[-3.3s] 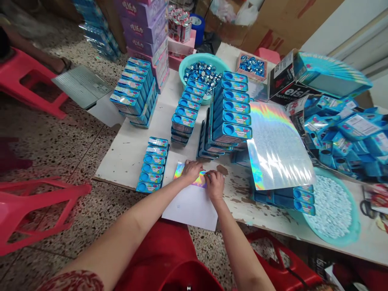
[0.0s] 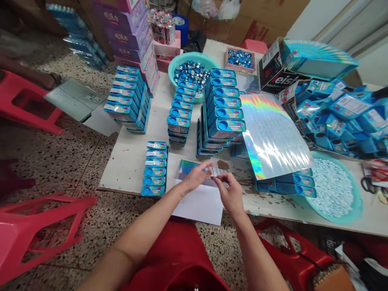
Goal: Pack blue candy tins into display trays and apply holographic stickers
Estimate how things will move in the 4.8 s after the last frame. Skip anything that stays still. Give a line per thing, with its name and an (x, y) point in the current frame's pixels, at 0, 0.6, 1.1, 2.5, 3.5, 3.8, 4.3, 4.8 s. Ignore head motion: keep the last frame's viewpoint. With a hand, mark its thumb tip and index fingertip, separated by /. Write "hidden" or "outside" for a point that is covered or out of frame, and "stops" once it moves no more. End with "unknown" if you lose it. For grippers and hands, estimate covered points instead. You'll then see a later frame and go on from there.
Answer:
holographic sticker strip: (212, 175) (152, 172) stops
holographic sticker strip: hidden hidden hidden (211, 174) (154, 181) stops
left hand: (211, 170)/(213, 166) (141, 172)/(144, 170) (145, 173)/(146, 173) (201, 163)/(203, 160) (143, 180)/(144, 178) (141, 180)/(145, 178) (189, 177)/(192, 169) (193, 166)/(193, 167)
right hand: (216, 177)/(217, 179) (154, 171)/(155, 173) (158, 171)/(163, 169) (216, 177)/(216, 178) (154, 180)/(157, 183) (157, 180)/(167, 179) (199, 170)/(205, 162) (197, 176)/(198, 167)

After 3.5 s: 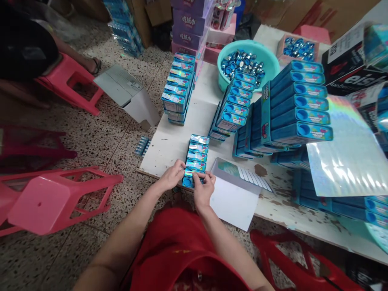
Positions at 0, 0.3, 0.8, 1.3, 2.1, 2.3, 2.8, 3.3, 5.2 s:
folded holographic sticker sheet: (236, 193) (236, 193) (237, 192) (234, 197) (245, 204) (244, 200) (240, 190) stops
holographic sticker strip: hidden hidden hidden hidden hidden hidden (200, 200) (189, 184) hidden
left hand: (186, 171)/(185, 169) (180, 169)/(182, 168) (233, 176)/(236, 168) (230, 164)/(228, 165) (246, 169)/(245, 164) (246, 174)/(241, 172) (195, 199)/(199, 203) (180, 182)/(183, 180) unknown
right hand: (196, 172)/(196, 175) (198, 172)/(207, 173) (236, 169)/(243, 162) (231, 175)/(233, 165) unknown

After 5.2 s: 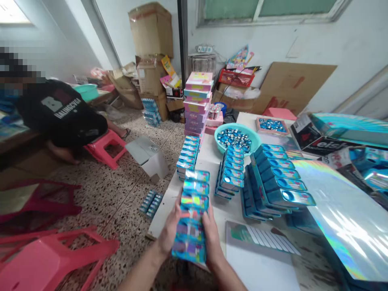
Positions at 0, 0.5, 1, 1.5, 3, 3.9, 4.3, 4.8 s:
folded holographic sticker sheet: (262, 255) (262, 255) (262, 255) (263, 265) (283, 265) (282, 283) (275, 285) (273, 282)

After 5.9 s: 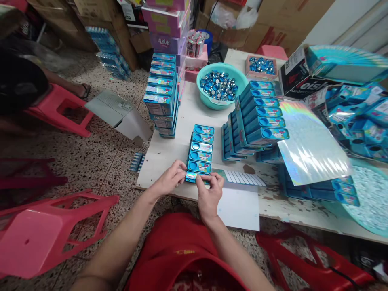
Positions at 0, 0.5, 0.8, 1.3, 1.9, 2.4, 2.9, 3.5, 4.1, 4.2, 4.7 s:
holographic sticker strip: hidden hidden hidden hidden (246, 181) (214, 180) (196, 165) stops
left hand: (185, 173)/(186, 172) (186, 195)/(181, 177) (220, 196)/(225, 191) (218, 170)/(217, 171) (226, 171)/(225, 168) (210, 179)/(210, 178) (189, 163)/(187, 163) (195, 201)/(192, 206) (215, 173)/(215, 175) (215, 173)/(215, 175) (220, 168)/(221, 167)
right hand: (200, 176)/(203, 179) (216, 176)/(222, 172) (225, 172)/(227, 166) (222, 180)/(222, 171) (252, 183)/(252, 184) (222, 179)/(223, 179) (202, 164)/(206, 165) (231, 173)/(233, 168) (221, 180)/(220, 172) (221, 180)/(219, 173) (246, 179)/(245, 180)

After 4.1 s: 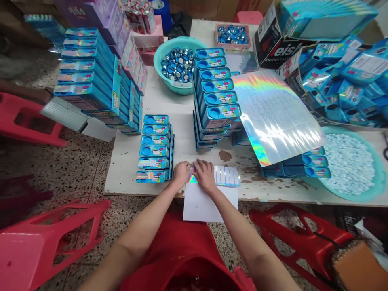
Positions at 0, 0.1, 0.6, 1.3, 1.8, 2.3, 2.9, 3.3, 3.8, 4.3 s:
folded holographic sticker sheet: (211, 194) (211, 193) (208, 189) (198, 193) (198, 193) (198, 193) (215, 189) (215, 191) (208, 193) (209, 192)
holographic sticker strip: hidden hidden (205, 169) (141, 157) (149, 152) (153, 150) stops
holographic sticker strip: hidden hidden hidden hidden hidden hidden hidden (193, 170) (208, 173) (153, 153)
left hand: (188, 165)/(190, 167) (189, 165)/(190, 167) (191, 160)/(193, 158) (136, 159)/(139, 153) (141, 149)/(141, 149) (154, 195)/(154, 199) (188, 164)/(191, 161) (187, 164)/(190, 161) (196, 162)/(199, 155) (143, 153)/(147, 148)
right hand: (194, 172)/(193, 163) (194, 172)/(192, 165) (210, 169)/(210, 171) (154, 158)/(158, 160) (156, 151)/(163, 151) (195, 158)/(198, 154) (195, 168)/(195, 159) (193, 168)/(193, 167) (215, 171)/(218, 171) (160, 150)/(165, 151)

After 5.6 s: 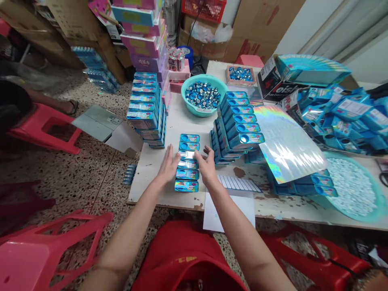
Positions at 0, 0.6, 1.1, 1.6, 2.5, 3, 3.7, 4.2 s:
folded holographic sticker sheet: (231, 202) (231, 202) (231, 206) (251, 206) (245, 199) (265, 208) (255, 220) (252, 215)
right hand: (195, 151)/(204, 146) (234, 174)/(232, 171) (235, 187)/(242, 181) (300, 223)/(280, 211) (271, 216)/(276, 205) (299, 233)/(298, 222) (286, 226)/(281, 227) (281, 226)/(278, 215)

